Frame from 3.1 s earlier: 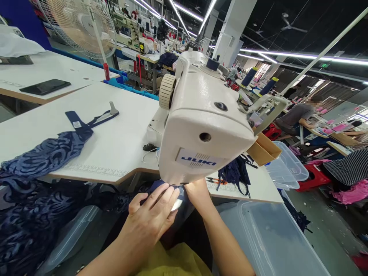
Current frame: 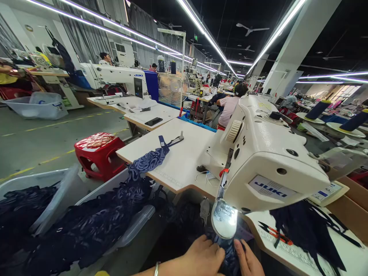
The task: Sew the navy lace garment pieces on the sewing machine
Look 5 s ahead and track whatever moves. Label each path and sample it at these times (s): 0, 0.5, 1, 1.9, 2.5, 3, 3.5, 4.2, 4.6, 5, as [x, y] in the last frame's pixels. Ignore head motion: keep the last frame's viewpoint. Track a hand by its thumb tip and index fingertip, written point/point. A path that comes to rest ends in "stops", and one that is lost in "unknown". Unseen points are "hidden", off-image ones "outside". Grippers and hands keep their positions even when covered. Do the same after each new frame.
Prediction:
navy lace bra piece: [228, 255] [223, 263] [231, 244] [233, 235] [236, 231] [236, 239] [239, 253] [207, 246] [205, 219] [235, 241]
left hand: outside/[218, 257] outside/[227, 241] [218, 224]/[235, 223] [222, 219]/[231, 215] [233, 239]/[236, 217] [228, 238]/[237, 227] [225, 241]/[237, 232] [185, 237]/[203, 229] [189, 231]/[193, 256] [225, 248]/[239, 231]
right hand: [234, 246]/[232, 246] [222, 254]/[218, 256] [232, 217]/[233, 217] [241, 206]/[237, 202] [242, 208]/[241, 208] [240, 211]/[241, 212] [245, 217]/[240, 217] [242, 241]/[240, 240] [234, 222]/[234, 223] [239, 218]/[240, 220]

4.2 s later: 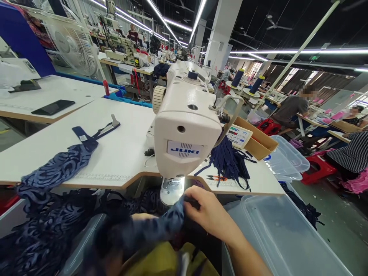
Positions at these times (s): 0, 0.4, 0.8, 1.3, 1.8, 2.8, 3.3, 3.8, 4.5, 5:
navy lace bra piece: [151, 230] [152, 204] [180, 207] [179, 201] [180, 199] [180, 198] [180, 196] [174, 197] [179, 204] [179, 203]
left hand: [126, 236]/[146, 217] [136, 224]/[149, 241] [172, 218]/[182, 198] [178, 205]/[178, 189] [180, 202]/[179, 187] [180, 201]/[176, 186] [184, 200]/[180, 186] [171, 210]/[182, 193] [171, 205]/[177, 189] [172, 205]/[178, 189]
right hand: [184, 205]/[182, 205] [178, 192]/[179, 193] [182, 187]/[184, 187] [185, 179]/[187, 180] [186, 179]/[185, 179] [185, 179]/[183, 184] [188, 178]/[186, 180] [184, 181]/[185, 183] [185, 179]/[187, 182] [185, 179]/[184, 180]

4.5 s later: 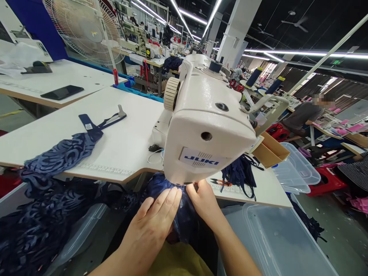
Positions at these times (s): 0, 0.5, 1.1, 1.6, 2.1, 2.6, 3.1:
left hand: [173, 212]/[181, 193] [175, 212]/[181, 193] [173, 211]/[181, 193] [168, 210]/[177, 193] [170, 210]/[181, 194] [173, 218]/[183, 201] [176, 214]/[184, 198]

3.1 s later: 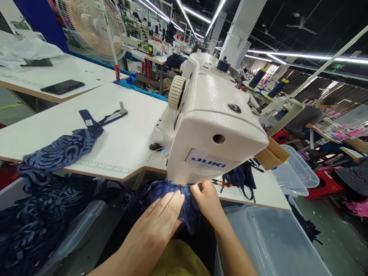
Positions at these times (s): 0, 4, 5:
navy lace bra piece: [184, 205] hidden [165, 264]
navy strap: hidden [229, 184] [198, 240]
right hand: [193, 183]/[192, 185] [228, 191]/[216, 197] [192, 272]/[177, 273]

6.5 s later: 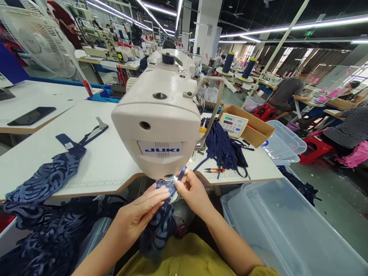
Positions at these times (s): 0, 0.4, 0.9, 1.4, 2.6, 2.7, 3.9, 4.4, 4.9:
navy lace bra piece: [159, 222] [163, 222] [164, 223] [166, 220] [162, 222] [162, 223] [173, 212] [171, 211] [171, 214]
left hand: [159, 208]/[169, 196] [162, 211]/[171, 197] [166, 212]/[173, 195] [160, 207]/[166, 192] [161, 206]/[172, 196] [161, 205]/[173, 196] [168, 199]/[174, 188] [163, 202]/[171, 189] [171, 200]/[173, 188]
right hand: [176, 184]/[176, 177] [176, 182]/[178, 177] [177, 181]/[178, 177] [177, 181]/[178, 178] [177, 182]/[178, 180] [177, 181]/[178, 178] [171, 170]/[166, 158] unknown

